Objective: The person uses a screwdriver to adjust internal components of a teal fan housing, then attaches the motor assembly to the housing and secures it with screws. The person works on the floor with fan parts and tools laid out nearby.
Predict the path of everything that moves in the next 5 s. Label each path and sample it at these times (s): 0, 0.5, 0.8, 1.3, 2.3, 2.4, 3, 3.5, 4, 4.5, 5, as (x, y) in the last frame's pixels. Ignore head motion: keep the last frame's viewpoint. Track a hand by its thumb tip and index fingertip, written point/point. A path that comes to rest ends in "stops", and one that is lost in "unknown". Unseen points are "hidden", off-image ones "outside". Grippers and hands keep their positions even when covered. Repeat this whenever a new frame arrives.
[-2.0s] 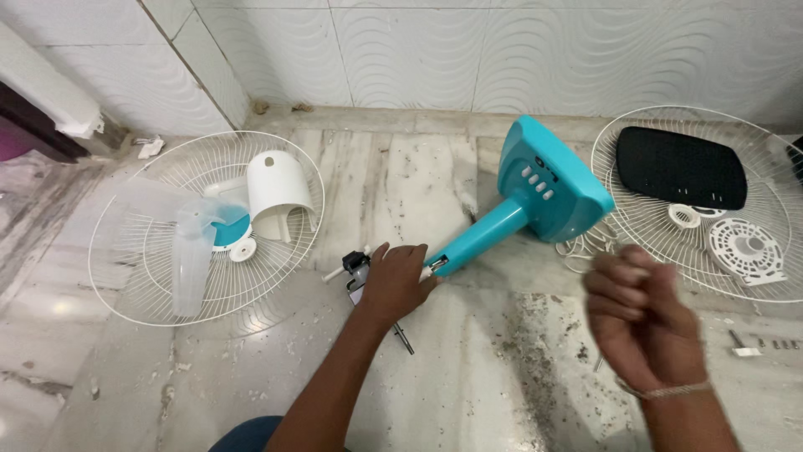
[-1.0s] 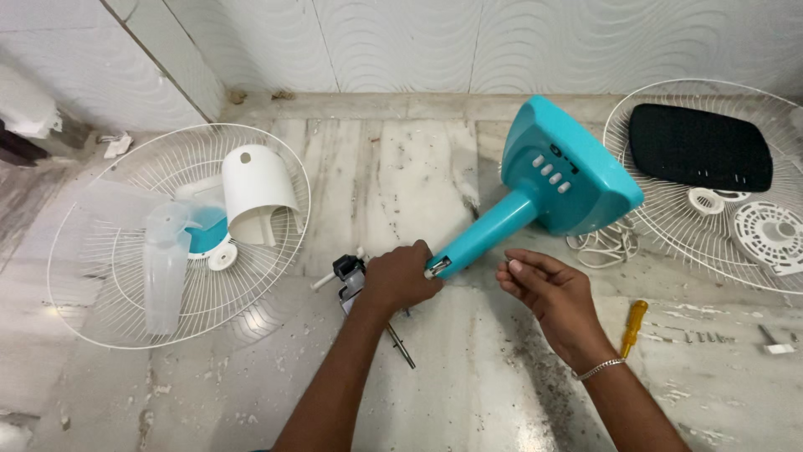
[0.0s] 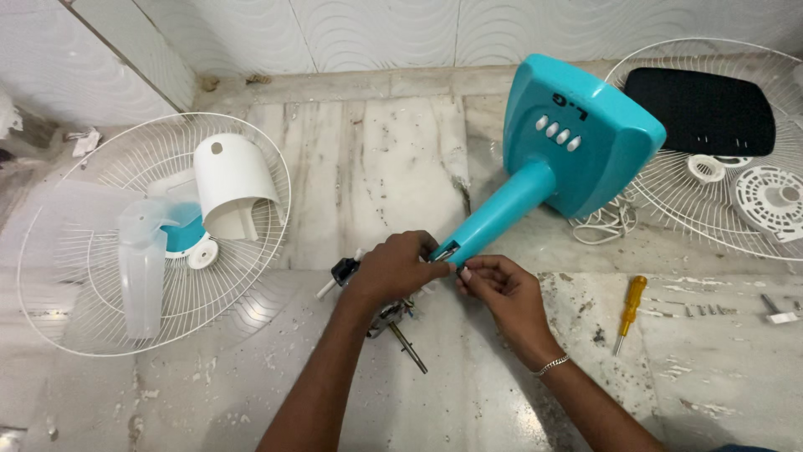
left hand: (448, 274)/(429, 259) (435, 249)/(429, 254) (458, 266)/(432, 261) (459, 273)/(432, 263) stops
right hand: (468, 276)/(464, 266) (463, 285)/(463, 277) (465, 285)/(463, 276) (463, 286)/(463, 277) (464, 286)/(461, 278) (464, 284)/(460, 279) (474, 275)/(457, 287) (463, 284)/(467, 276) (462, 285)/(466, 276) (468, 277)/(454, 289) (465, 286)/(464, 284)

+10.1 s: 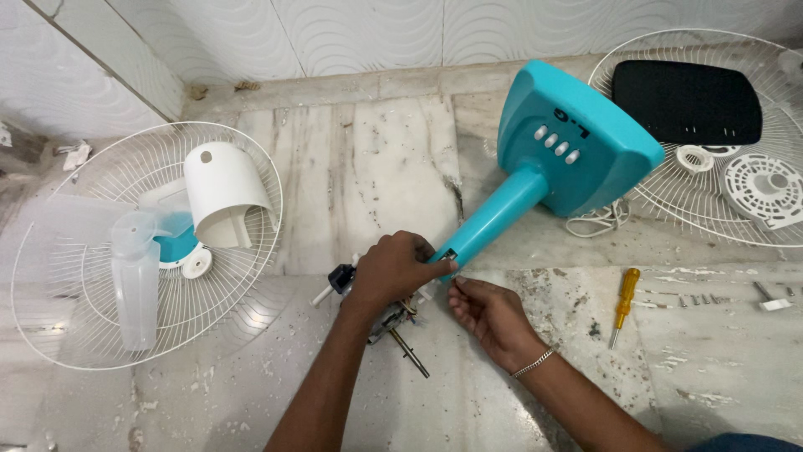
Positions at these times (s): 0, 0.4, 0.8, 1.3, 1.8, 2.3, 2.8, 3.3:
teal fan stand housing: (553, 164) (553, 166) (553, 171) (550, 169) (550, 166) (559, 180) stops
fan motor assembly with metal shaft: (375, 306) (378, 304) (381, 302) (376, 301) (368, 294) (358, 284) (358, 283) (363, 280)
yellow-handled screwdriver: (624, 304) (624, 304) (624, 304) (622, 299) (583, 294) (547, 276) (568, 258) (531, 275)
left hand: (454, 273)/(427, 273) (456, 273)/(429, 268) (455, 271)/(432, 267) (453, 294)/(426, 266) (440, 285)/(424, 277) (420, 256)/(417, 234) (445, 279)/(418, 246) (449, 278)/(415, 244)
right hand: (463, 282)/(453, 288) (515, 252)/(507, 258) (630, 257)/(639, 261) (619, 278)/(646, 276) (574, 281)/(590, 262) (543, 272)/(541, 239) (561, 262)/(568, 229) (526, 270)/(528, 248)

